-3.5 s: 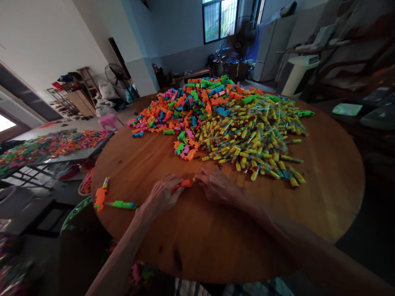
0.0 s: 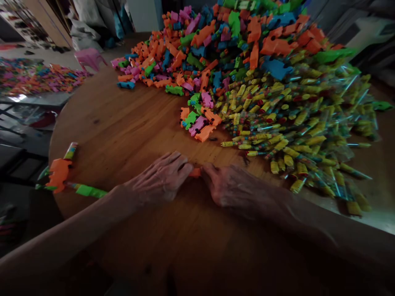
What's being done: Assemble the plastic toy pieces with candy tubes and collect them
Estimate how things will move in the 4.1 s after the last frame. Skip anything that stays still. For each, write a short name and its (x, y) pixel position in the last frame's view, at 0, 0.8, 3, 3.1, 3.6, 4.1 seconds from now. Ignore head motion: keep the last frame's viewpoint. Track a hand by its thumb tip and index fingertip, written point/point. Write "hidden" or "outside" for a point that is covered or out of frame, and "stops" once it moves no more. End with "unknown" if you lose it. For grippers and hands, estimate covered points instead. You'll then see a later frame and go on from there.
orange plastic toy: (195, 173) (196, 186) (97, 245) stops
yellow candy tube: hidden hidden hidden (214, 180) (209, 187) (209, 186)
left hand: (183, 173)/(187, 177) (180, 178)/(183, 177) (189, 155)/(184, 151) (189, 157)/(181, 157) (188, 158)/(180, 160) (192, 160)/(181, 158)

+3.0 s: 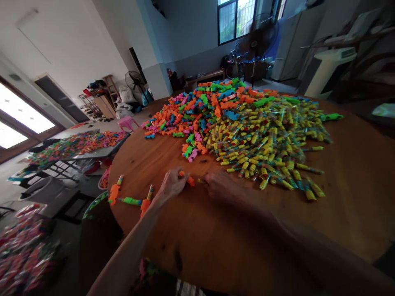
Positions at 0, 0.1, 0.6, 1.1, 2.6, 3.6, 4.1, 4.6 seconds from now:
orange plastic toy: (188, 178) (187, 180) (183, 181) (182, 181) (146, 177) stops
yellow candy tube: hidden (197, 183) (189, 185) (189, 184) hidden (152, 188) stops
left hand: (188, 173)/(186, 172) (188, 175)/(185, 176) (188, 175)/(184, 177) (190, 176)/(183, 176) (173, 170)/(170, 169) (192, 182)/(194, 176) (198, 179)/(201, 180) (196, 178)/(200, 182)

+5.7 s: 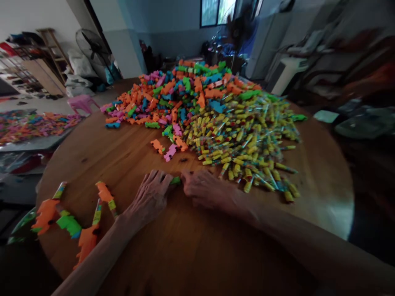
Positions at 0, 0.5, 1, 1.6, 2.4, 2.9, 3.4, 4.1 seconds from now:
green plastic toy: (176, 180) hidden hidden (108, 230) stops
pink plastic toy: (170, 152) (170, 152) (169, 153) (184, 189) (191, 185) (193, 185) (189, 185) (140, 201)
yellow candy tube: hidden (136, 196) hidden hidden (127, 197) stops
yellow candy tube: hidden hidden hidden (201, 180) hidden hidden hidden (164, 196)
left hand: (170, 184)/(173, 185) (139, 189)/(137, 182) (166, 160)/(165, 161) (176, 188)/(181, 185) (184, 187)/(188, 187) (185, 184)/(184, 189) (180, 187)/(180, 192) (163, 143)/(154, 148)
right hand: (190, 190)/(190, 189) (219, 178)/(217, 182) (219, 188)/(211, 180) (212, 188)/(208, 191) (207, 189)/(200, 186) (207, 192)/(203, 191) (203, 195)/(201, 193) (220, 186)/(209, 177)

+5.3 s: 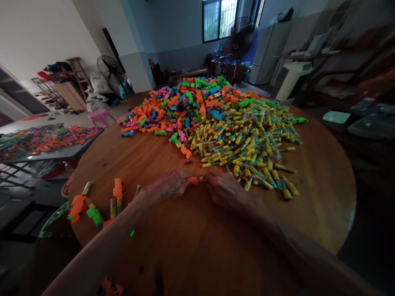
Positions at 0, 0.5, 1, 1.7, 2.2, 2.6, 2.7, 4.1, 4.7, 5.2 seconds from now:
orange plastic toy: hidden hidden hidden (194, 180) (193, 180) (167, 185) (146, 181) stops
orange plastic toy: (186, 151) (186, 151) (186, 151) (186, 151) (186, 151) (186, 151) (186, 151) (192, 175) stops
yellow candy tube: (202, 178) hidden hidden hidden hidden (180, 184) (177, 183) hidden hidden hidden
right hand: (208, 184)/(206, 183) (207, 187)/(201, 184) (209, 191)/(205, 190) (205, 191)/(203, 192) (205, 194)/(205, 195) (213, 175)/(207, 170) (213, 178)/(205, 169) (204, 181)/(200, 177) stops

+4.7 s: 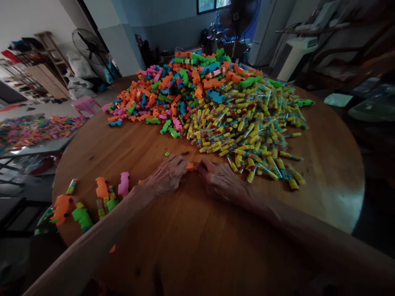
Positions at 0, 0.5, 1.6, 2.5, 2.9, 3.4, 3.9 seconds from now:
orange plastic toy: (190, 166) (189, 167) (158, 180) (155, 195) stops
green plastic toy: (174, 132) (174, 132) (174, 132) (177, 154) (179, 173) (187, 168) (189, 166)
yellow candy tube: hidden hidden (174, 178) (174, 192) stops
yellow candy tube: hidden hidden (246, 178) (234, 181) (229, 182) (223, 178) (216, 174)
left hand: (183, 169)/(187, 170) (176, 172)/(185, 171) (157, 177)/(161, 165) (176, 160)/(178, 158) (176, 181)/(181, 167) (188, 170)/(190, 168) (189, 170)/(194, 158)
right hand: (204, 173)/(199, 170) (202, 172)/(200, 171) (247, 190)/(232, 181) (243, 190)/(236, 189) (225, 203)/(223, 196) (227, 183)/(223, 185) (221, 175)/(221, 174)

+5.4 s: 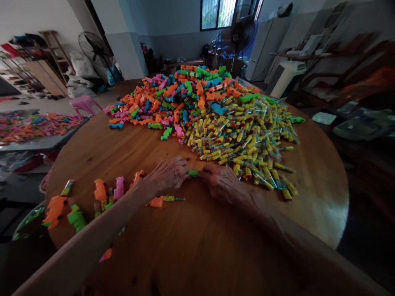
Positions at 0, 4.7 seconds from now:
green plastic toy: (193, 173) (28, 226)
green plastic toy: (167, 132) (172, 178)
left hand: (188, 174)/(187, 176) (166, 181)/(164, 182)
right hand: (208, 179)/(201, 178) (291, 233)/(281, 221)

